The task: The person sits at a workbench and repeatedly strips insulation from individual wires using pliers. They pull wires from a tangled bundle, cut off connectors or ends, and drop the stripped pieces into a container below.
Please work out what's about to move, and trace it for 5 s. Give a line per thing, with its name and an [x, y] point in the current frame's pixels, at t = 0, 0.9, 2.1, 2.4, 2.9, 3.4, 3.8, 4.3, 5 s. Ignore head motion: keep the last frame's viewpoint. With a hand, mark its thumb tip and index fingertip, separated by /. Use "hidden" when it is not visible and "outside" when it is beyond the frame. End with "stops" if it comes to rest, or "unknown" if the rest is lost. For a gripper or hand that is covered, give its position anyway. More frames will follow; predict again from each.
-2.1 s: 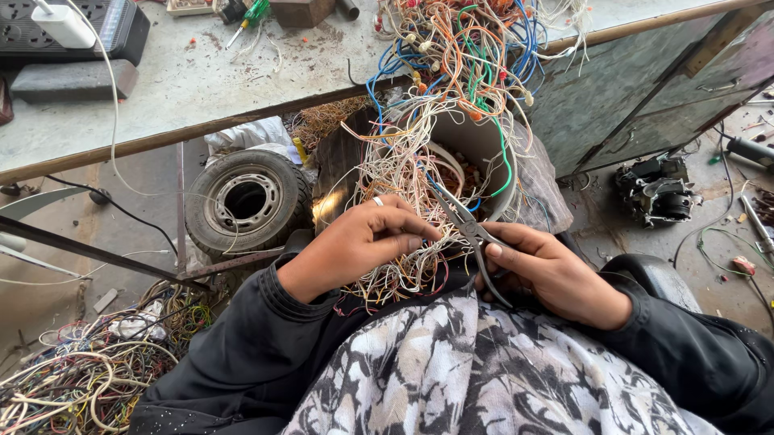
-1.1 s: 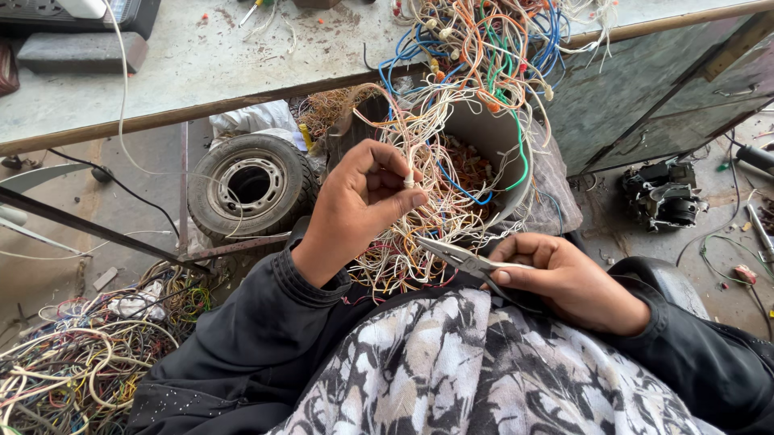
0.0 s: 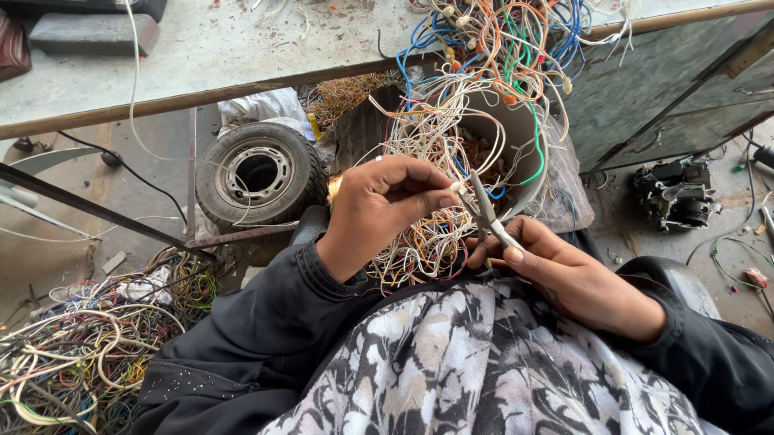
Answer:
metal long-nose pliers: [489, 225] [483, 216] [486, 255] [486, 254] [504, 208] [502, 209] [503, 208] [501, 206] [499, 196]
white wires with cream connector: [460, 186] [469, 205] [496, 147] hidden hidden hidden hidden hidden hidden
left hand: [446, 200]/[446, 184] [462, 221]/[461, 205] [478, 150]/[473, 142] [511, 135]/[525, 108] [446, 113]/[449, 103] [462, 113]/[474, 85] [492, 96]/[506, 91] [496, 104]/[506, 99] [444, 84]/[447, 53]
right hand: [514, 249]/[484, 244] [504, 234]/[481, 218] [483, 290]/[464, 272] [481, 288]/[459, 272] [504, 234]/[469, 225] [501, 236]/[468, 231] [503, 235]/[469, 232] [503, 233]/[468, 231] [505, 231]/[469, 217]

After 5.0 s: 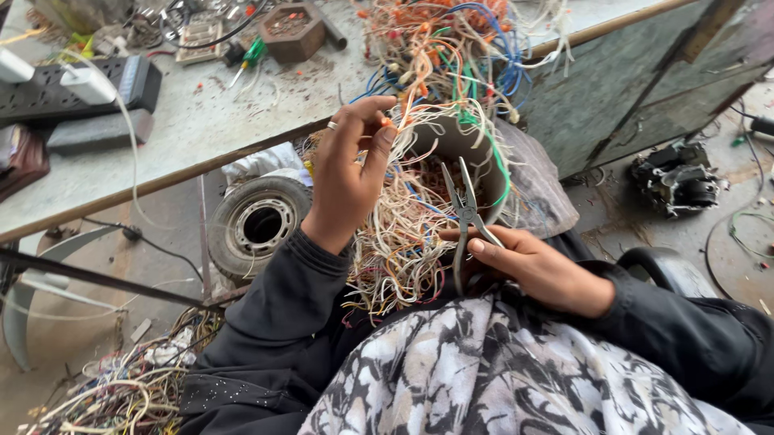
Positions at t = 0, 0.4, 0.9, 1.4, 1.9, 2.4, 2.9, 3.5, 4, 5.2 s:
metal long-nose pliers: [468, 214] [430, 183] [414, 169] [414, 165] [413, 170] [422, 168] [460, 167] [495, 150] [453, 157] [412, 137]
pale wires with orange connector: [391, 122] [385, 131] [395, 149] [401, 149] [398, 155] [405, 157] [412, 152] hidden hidden hidden
pale wires with orange connector: hidden hidden hidden hidden hidden hidden hidden [416, 116] [390, 106] [398, 129]
left hand: [391, 128]/[388, 102] [384, 141]/[380, 126] [391, 157]/[388, 144] [397, 159]/[395, 149] [394, 160]/[392, 150] [399, 165]/[400, 152] [409, 156]/[405, 145] [417, 122]/[409, 111] [395, 113]/[387, 93] [392, 136]/[390, 123]
right hand: [477, 246]/[446, 237] [445, 207]/[420, 208] [420, 191]/[401, 195] [419, 193]/[404, 195] [424, 189]/[400, 189] [422, 189]/[430, 202] [470, 199]/[431, 182] [501, 186]/[464, 161] [454, 184]/[450, 184] [415, 157]/[399, 151]

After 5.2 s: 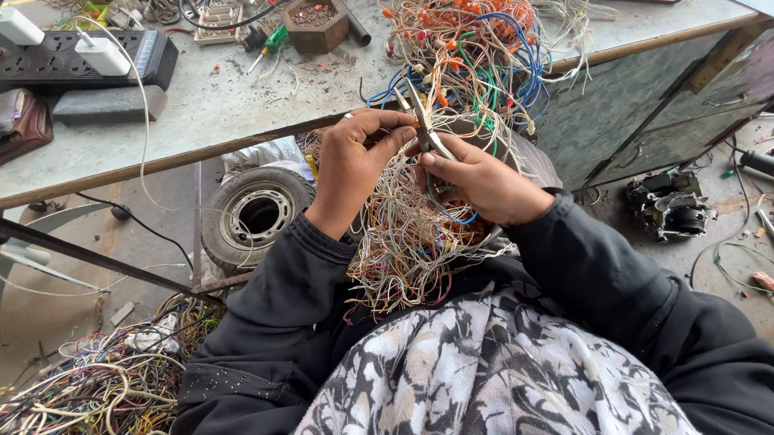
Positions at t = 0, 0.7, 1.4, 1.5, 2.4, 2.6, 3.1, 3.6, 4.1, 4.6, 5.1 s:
metal long-nose pliers: [427, 135] [438, 147] [443, 152] [456, 163] [520, 152] [511, 152] [488, 153] [487, 150] [457, 125] [423, 97] [425, 98]
pale wires with orange connector: [416, 126] [427, 137] [426, 135] [422, 130] hidden hidden hidden hidden hidden hidden hidden
pale wires with orange connector: hidden hidden hidden hidden hidden hidden [442, 64] [439, 90] [414, 53] [410, 70] [411, 85]
left hand: [410, 133]/[409, 120] [420, 141]/[422, 129] [420, 138]/[420, 131] [415, 132]/[415, 125] [444, 97]/[447, 98] [436, 95]/[440, 97] [434, 52]/[435, 48] [434, 84]/[435, 91] [419, 59]/[418, 56] [410, 75]/[407, 64] [411, 88]/[412, 77]
right hand: [429, 156]/[412, 149] [429, 166]/[419, 166] [438, 177]/[435, 189] [448, 190]/[428, 182] [508, 180]/[485, 155] [506, 178]/[476, 160] [489, 183]/[461, 169] [485, 178]/[457, 166] [461, 145]/[441, 154] [421, 116]/[416, 135] [424, 113]/[413, 122]

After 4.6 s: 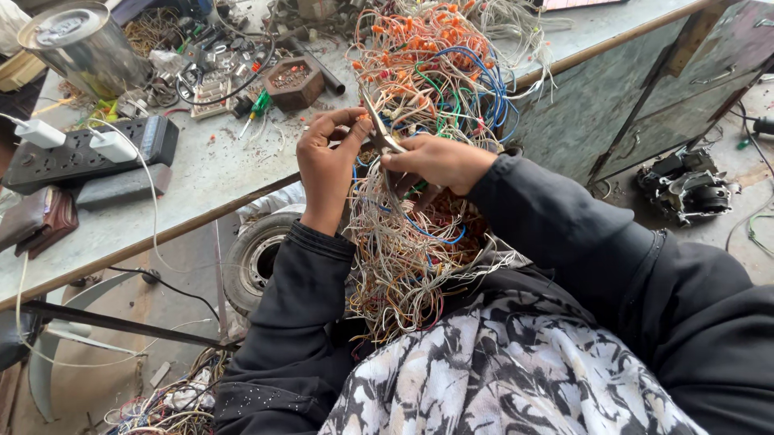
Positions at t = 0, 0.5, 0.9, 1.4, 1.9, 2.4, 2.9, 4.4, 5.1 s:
metal long-nose pliers: [383, 139] [385, 140] [390, 144] [408, 151] [415, 154] [421, 156] [430, 162] [479, 165] [551, 124]
pale wires with orange connector: [365, 118] [370, 131] [376, 133] [396, 144] [399, 145] [407, 148] [405, 143] hidden hidden
left hand: [366, 123]/[362, 113] [370, 134]/[371, 124] [379, 137]/[379, 128] [397, 147]/[394, 137] [401, 150]/[400, 139] [405, 156]/[404, 144] [399, 148]/[398, 145] [382, 140]/[385, 130] [435, 178]/[433, 162]
right hand: [383, 157]/[385, 173] [385, 154]/[380, 162] [384, 156]/[381, 161] [398, 170]/[403, 178] [400, 175]/[400, 174] [410, 174]/[425, 187] [426, 188]/[407, 187] [476, 190]/[450, 183] [540, 145]/[521, 142]

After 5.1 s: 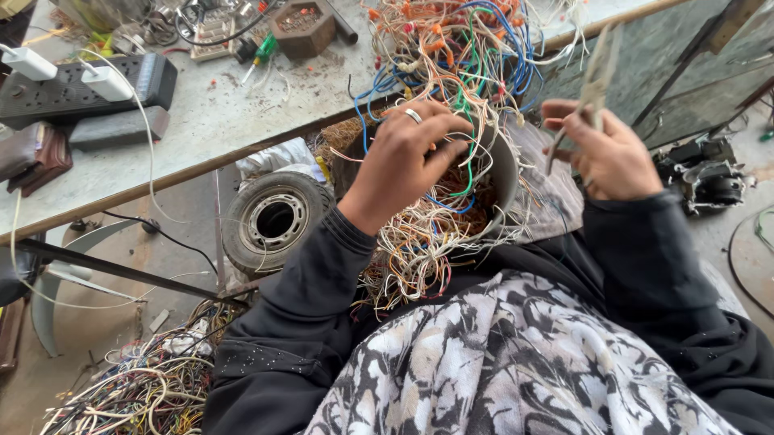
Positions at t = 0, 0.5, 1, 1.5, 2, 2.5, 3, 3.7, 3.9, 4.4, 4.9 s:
metal long-nose pliers: [591, 97] [561, 100] [449, 192] [683, 71] [657, 66] [430, 190] [422, 187] [435, 181] [436, 176] [439, 174] [430, 174]
white wires with cream connector: hidden hidden hidden hidden hidden [404, 118] [372, 140] [410, 167] [419, 170] [419, 168] [402, 160]
left hand: [463, 146]/[463, 129] [482, 154]/[484, 138] [467, 155]/[471, 150] [541, 151]/[543, 134] [535, 108]/[534, 107] [401, 121]/[395, 109] [368, 146]/[360, 137] [406, 172]/[400, 162] [413, 176]/[411, 165] [411, 173]/[412, 161] [391, 159]/[395, 148]
right hand: [576, 119]/[554, 114] [549, 129]/[527, 126] [453, 217]/[447, 197] [649, 100]/[626, 83] [624, 100]/[593, 86] [437, 214]/[405, 193] [427, 217]/[407, 185] [438, 208]/[423, 195] [442, 200]/[419, 185] [445, 195]/[428, 190] [441, 192]/[412, 203]

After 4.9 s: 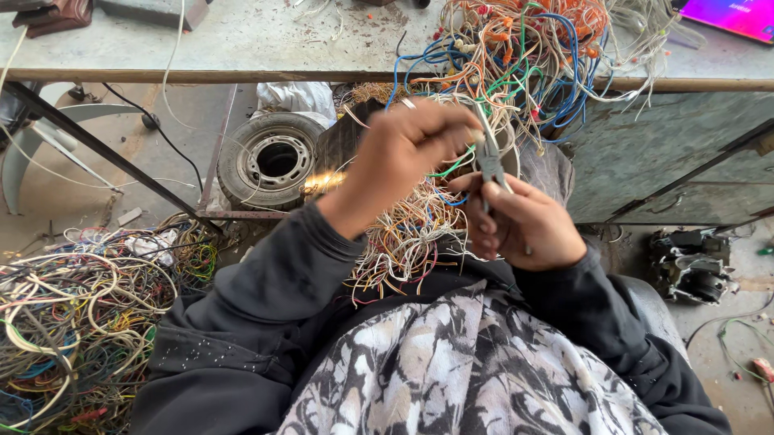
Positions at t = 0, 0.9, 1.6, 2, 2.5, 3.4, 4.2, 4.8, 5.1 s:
metal long-nose pliers: [490, 163] [519, 160] [506, 153] [482, 163] [468, 168] [472, 145] [585, 118] [530, 135] [485, 157]
pale wires with small connector: hidden hidden [460, 103] [464, 95] [480, 104] [478, 141] hidden hidden hidden
thin orange-tipped wire: hidden hidden hidden hidden hidden hidden hidden [481, 57] [465, 84]
left hand: [466, 132]/[474, 122] [449, 127]/[465, 113] [457, 111]/[455, 97] [457, 101]/[455, 88] [472, 114]/[472, 101] [469, 148]/[474, 131] [480, 80]/[496, 67] [483, 57]/[473, 50] [458, 78]/[454, 69]
right hand: [494, 186]/[458, 186] [518, 185]/[483, 149] [508, 178]/[470, 148] [485, 187]/[452, 161] [468, 189]/[443, 174] [464, 164]/[458, 176] [574, 136]/[546, 126] [524, 156]/[498, 144] [487, 181]/[453, 158]

